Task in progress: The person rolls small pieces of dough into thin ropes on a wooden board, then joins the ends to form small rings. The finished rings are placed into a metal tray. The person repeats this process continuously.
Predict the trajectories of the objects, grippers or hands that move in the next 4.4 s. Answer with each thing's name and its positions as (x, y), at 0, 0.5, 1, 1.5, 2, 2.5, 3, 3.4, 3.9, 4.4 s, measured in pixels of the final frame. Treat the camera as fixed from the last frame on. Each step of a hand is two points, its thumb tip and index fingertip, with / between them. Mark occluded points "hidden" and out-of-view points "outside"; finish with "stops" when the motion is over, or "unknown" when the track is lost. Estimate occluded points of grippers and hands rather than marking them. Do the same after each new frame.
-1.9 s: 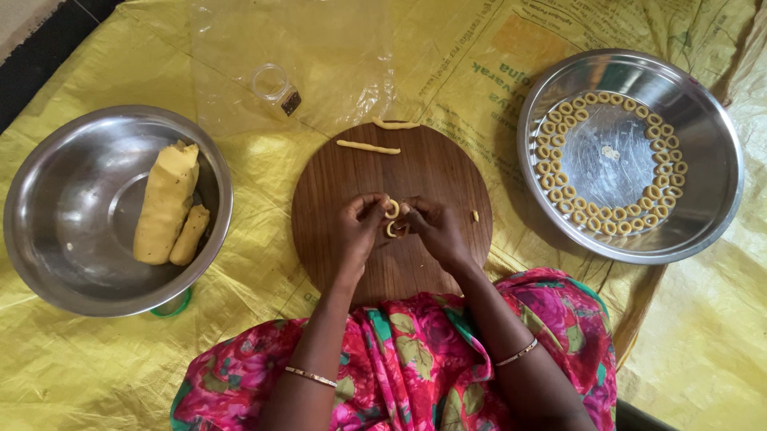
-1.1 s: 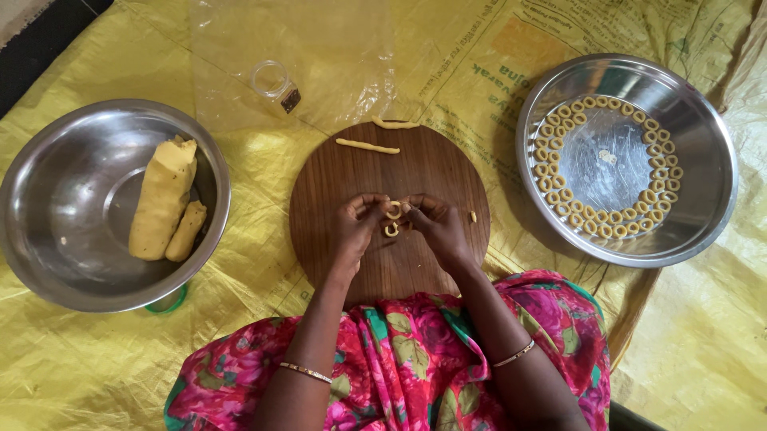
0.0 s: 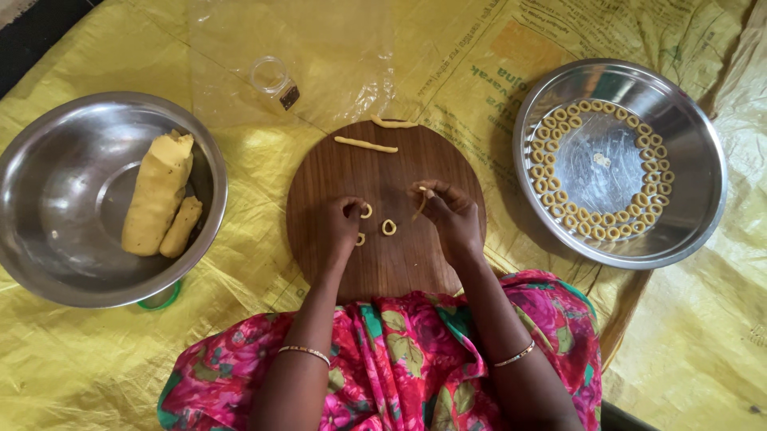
small dough ring: hidden hidden (395, 213) (392, 214) (395, 212) (379, 211) (388, 225) (396, 225) (402, 223) (402, 222)
short thin dough strip: (422, 201) (395, 198) (402, 197) (402, 200) (399, 209) (402, 212) (404, 215) (402, 218) hidden hidden
left hand: (364, 201)/(363, 198) (385, 202)/(395, 206) (387, 203)/(393, 199) (390, 206)/(393, 202) (394, 209)/(393, 202) (375, 202)/(377, 199) (386, 212)/(388, 209) (391, 216)/(393, 215) (396, 221)/(398, 217) (392, 216)/(396, 212)
right hand: (429, 193)/(422, 186) (408, 212)/(406, 204) (406, 211)/(403, 203) (403, 216)/(402, 206) (399, 217)/(399, 203) (418, 213)/(414, 204) (399, 231)/(397, 221) (404, 225)/(403, 218) (409, 220)/(405, 214) (412, 220)/(407, 211)

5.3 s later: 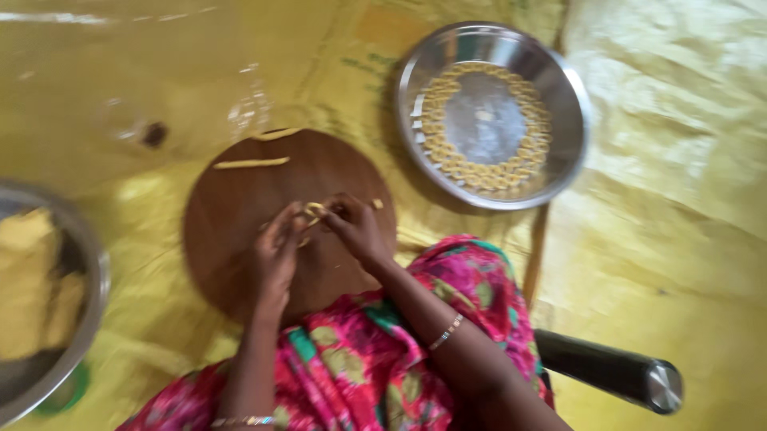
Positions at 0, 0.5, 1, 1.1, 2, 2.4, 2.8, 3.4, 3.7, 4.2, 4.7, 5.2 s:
steel tray of dough rings: (493, 115) (493, 115) (493, 115) (495, 116) (465, 138) (465, 137) (462, 138) (454, 140) stops
small dough ring: (264, 229) (264, 229) (264, 229) (264, 229) (264, 229) (264, 229) (264, 229) (264, 229) (245, 232) (246, 231) (256, 202) (263, 193)
small dough ring: (302, 241) (302, 241) (302, 241) (302, 241) (302, 241) (302, 241) (302, 241) (302, 241) (302, 241) (267, 240) (306, 191) (373, 117)
small dough ring: (314, 213) (462, 111) (451, 119) (449, 136) (420, 142) (417, 145) (409, 147) (394, 143) stops
short thin dough strip: hidden (312, 216) (312, 216) (312, 216) (312, 216) (312, 216) (312, 216) (312, 216) (313, 207) (316, 195) (318, 183) (307, 185)
left hand: (297, 223)/(296, 209) (301, 209)/(303, 203) (398, 157)/(378, 144) (411, 149)/(392, 141) (396, 208)/(380, 200) (399, 204)/(382, 196) (402, 200)/(378, 193) (238, 216)/(240, 209) (239, 227)/(241, 221) (238, 231)/(236, 223) (253, 206)/(248, 201) (259, 199)/(250, 194)
right hand: (321, 212)/(323, 211) (449, 105)/(453, 102) (455, 122)/(451, 122) (458, 130)/(453, 128) (416, 144)/(417, 144) (413, 148)/(414, 146) (413, 148)/(413, 139) (330, 191)/(329, 186) (278, 248)/(264, 236) (275, 244)/(267, 232) (314, 186)/(312, 185) (379, 119)/(379, 113)

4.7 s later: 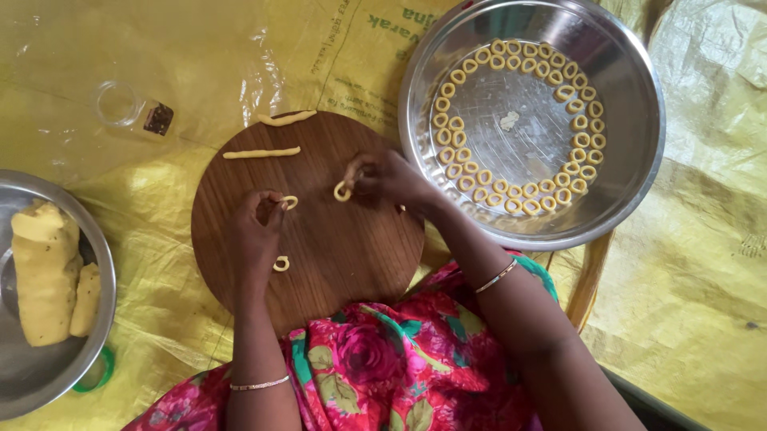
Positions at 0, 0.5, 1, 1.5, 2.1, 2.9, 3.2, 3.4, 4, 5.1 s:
small dough ring: (288, 202) (294, 195) (312, 194) (314, 193) (325, 192) (324, 189) (324, 191) (346, 150) (472, 96) hidden
small dough ring: (343, 190) (426, 95) (470, 107) (470, 109) (463, 109) (451, 110) stops
left hand: (286, 203)/(280, 197) (292, 197)/(282, 190) (312, 196)/(301, 176) (311, 196)/(304, 177) (317, 196)/(311, 179) (312, 194)/(311, 183) (309, 193)/(310, 181) (314, 191)/(302, 171) (314, 187)/(313, 178) (271, 219)/(273, 216)
right hand: (352, 183)/(351, 181) (434, 95)/(435, 88) (466, 104)/(467, 98) (465, 105)/(466, 101) (438, 99)/(440, 89) (328, 183)/(325, 183) (328, 188)/(324, 186) (351, 150)/(348, 144) (468, 92)/(473, 88) (475, 98)/(470, 85)

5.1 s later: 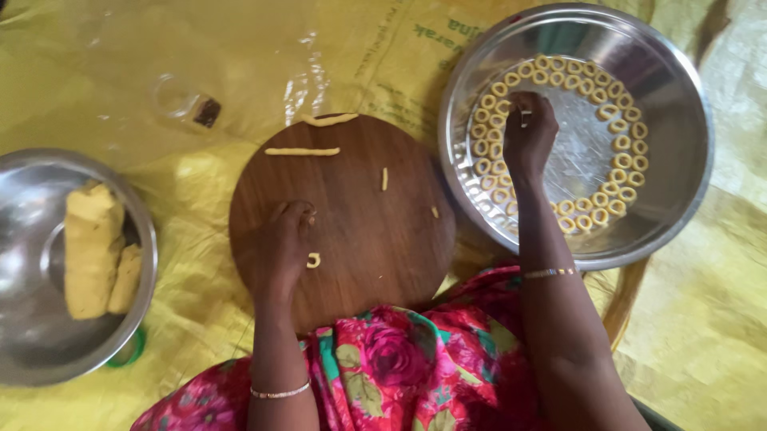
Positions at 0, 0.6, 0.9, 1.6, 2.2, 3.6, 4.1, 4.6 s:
small dough ring: (313, 260) (303, 259) (304, 250) (346, 199) (347, 198) (523, 91) (509, 89) hidden
left hand: (307, 218)/(308, 215) (298, 252)/(302, 245) (302, 243)/(309, 230) (342, 200)/(343, 191) (331, 195)/(343, 192) (343, 187)/(352, 179) (325, 191)/(335, 179) (249, 236)/(261, 217)
right hand: (517, 111)/(513, 97) (378, 197)/(370, 186) (372, 205)/(363, 194) (360, 201)/(354, 199) (363, 195)/(357, 194) (526, 89)/(529, 84) (530, 94)/(528, 85) (429, 212)/(429, 203)

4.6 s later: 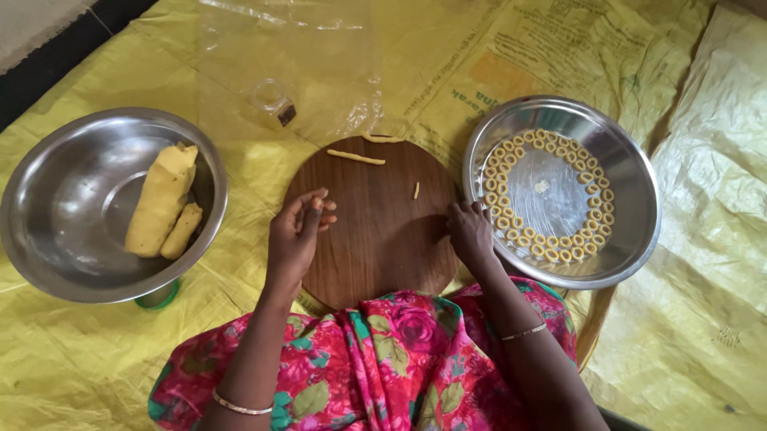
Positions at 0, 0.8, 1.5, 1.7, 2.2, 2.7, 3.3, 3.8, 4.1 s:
long straight dough rope: (356, 157) (356, 157) (356, 157) (353, 143) (367, 148) (381, 216) (397, 214) (379, 213) (368, 212)
left hand: (318, 203)/(325, 191) (408, 278)/(412, 276) (451, 311)/(442, 293) (433, 314)/(438, 308) (352, 215)/(346, 209) (348, 208)/(344, 202) (343, 202)/(339, 195) (347, 205)/(341, 201) (351, 205)/(345, 202)
right hand: (450, 223)/(451, 215) (421, 183)/(419, 176) (386, 148)/(387, 143) (361, 139)/(361, 134) (370, 152)/(371, 144) (379, 217)/(382, 182) (388, 257)/(388, 217) (347, 204)/(344, 168) (386, 215)/(378, 207)

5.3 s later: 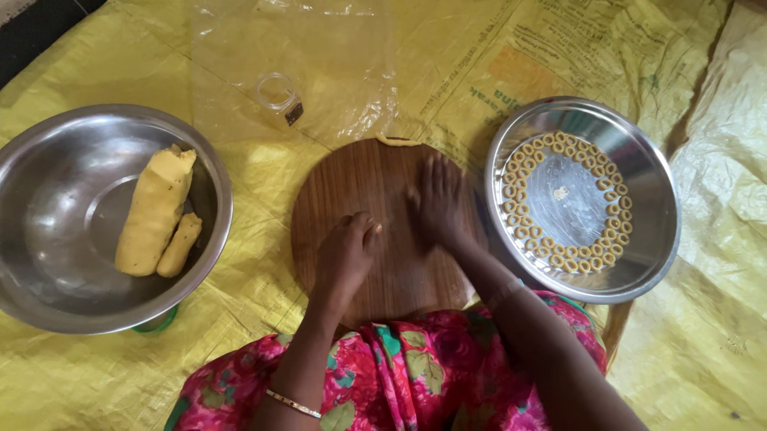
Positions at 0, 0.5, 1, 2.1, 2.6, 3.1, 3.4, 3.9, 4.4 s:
long straight dough rope: hidden hidden hidden (398, 199) (404, 210) (404, 228) (395, 207) (402, 229) (397, 210)
left hand: (377, 226)/(369, 222) (377, 229)/(369, 224) (383, 226)/(374, 222) (366, 241)/(349, 233) (366, 235)/(352, 221) (366, 228)/(354, 222) (363, 227)/(352, 225) (367, 229)/(354, 218) (364, 228)/(351, 228)
right hand: (410, 191)/(433, 161) (403, 242)/(394, 230) (388, 220)/(395, 180) (385, 212)/(403, 171) (384, 253)/(391, 210) (396, 274)/(398, 236) (379, 232)/(392, 190) (396, 275)/(404, 232) (366, 235)/(379, 194)

